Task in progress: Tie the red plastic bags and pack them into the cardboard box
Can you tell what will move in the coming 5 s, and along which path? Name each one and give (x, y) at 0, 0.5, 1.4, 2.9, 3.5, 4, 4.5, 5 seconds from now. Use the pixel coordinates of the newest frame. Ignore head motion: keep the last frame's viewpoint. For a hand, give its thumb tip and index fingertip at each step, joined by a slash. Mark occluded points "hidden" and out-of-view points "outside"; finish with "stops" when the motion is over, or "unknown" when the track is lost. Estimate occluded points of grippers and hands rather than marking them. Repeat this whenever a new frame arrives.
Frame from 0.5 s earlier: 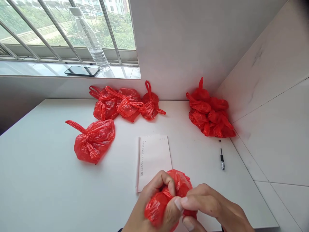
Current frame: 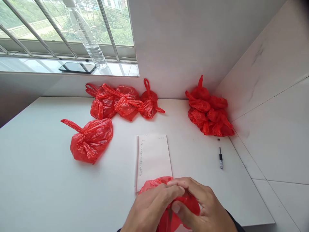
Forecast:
red plastic bag: (169, 201) (170, 204) (169, 201) (167, 180) (158, 181) (158, 179) (168, 179) (168, 180)
right hand: (172, 207)/(167, 192) (182, 190)/(181, 197) (185, 179)/(179, 190) (193, 159)/(176, 164) (170, 179)/(166, 162) (171, 173)/(166, 158) (196, 164)/(182, 155) (189, 171)/(182, 157)

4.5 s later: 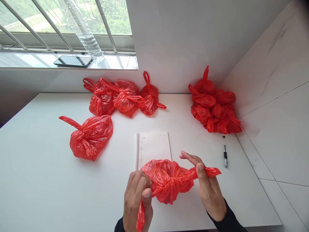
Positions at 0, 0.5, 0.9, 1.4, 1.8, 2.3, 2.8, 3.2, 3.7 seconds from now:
red plastic bag: (167, 180) (168, 180) (161, 179) (163, 180) (175, 184) (166, 181) (177, 183) (178, 189) (179, 187)
left hand: (146, 190)/(151, 196) (152, 192)/(155, 171) (169, 186)/(171, 168) (169, 186)/(171, 168) (157, 183)/(163, 168) (166, 184)/(175, 169) (163, 186)/(171, 180) (178, 204)/(174, 190) (165, 192)/(168, 194)
right hand: (198, 165)/(183, 154) (190, 171)/(183, 156) (174, 181)/(170, 163) (179, 178)/(177, 161) (204, 168)/(192, 160) (178, 181)/(177, 164) (199, 173)/(189, 169) (196, 170)/(190, 181) (204, 171)/(192, 168)

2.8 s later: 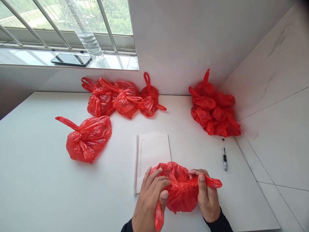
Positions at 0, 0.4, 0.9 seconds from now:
left hand: (164, 191)/(172, 184) (179, 209)/(175, 195) (166, 198)/(169, 200)
right hand: (200, 177)/(189, 172) (197, 174)/(191, 186) (206, 176)/(194, 172)

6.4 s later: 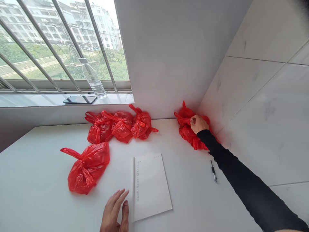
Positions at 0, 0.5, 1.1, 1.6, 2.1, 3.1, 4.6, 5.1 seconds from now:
red plastic bag: (186, 113) (186, 114) (172, 129) (156, 176) (153, 183) (154, 189) (158, 196) (157, 200)
left hand: (126, 205)/(129, 191) (129, 202)/(132, 190) (130, 194)/(130, 185) (151, 194)/(152, 180) (148, 196)/(151, 193) (147, 194)/(148, 191) (140, 195)/(137, 194) (139, 203)/(127, 199)
right hand: (189, 121)/(191, 120) (192, 119)/(192, 118) (187, 121)/(187, 120) (175, 169)/(173, 169) (170, 178)/(168, 178) (171, 183)/(168, 181) (164, 195)/(162, 185) unknown

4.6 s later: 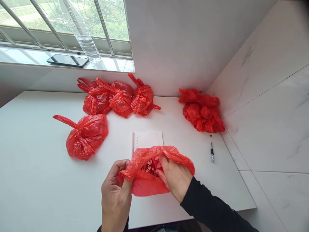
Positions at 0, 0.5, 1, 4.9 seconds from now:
red plastic bag: (154, 171) (153, 176) (153, 174) (159, 197)
left hand: (134, 168)/(131, 166) (132, 176)/(120, 171) (127, 174)/(117, 173) unknown

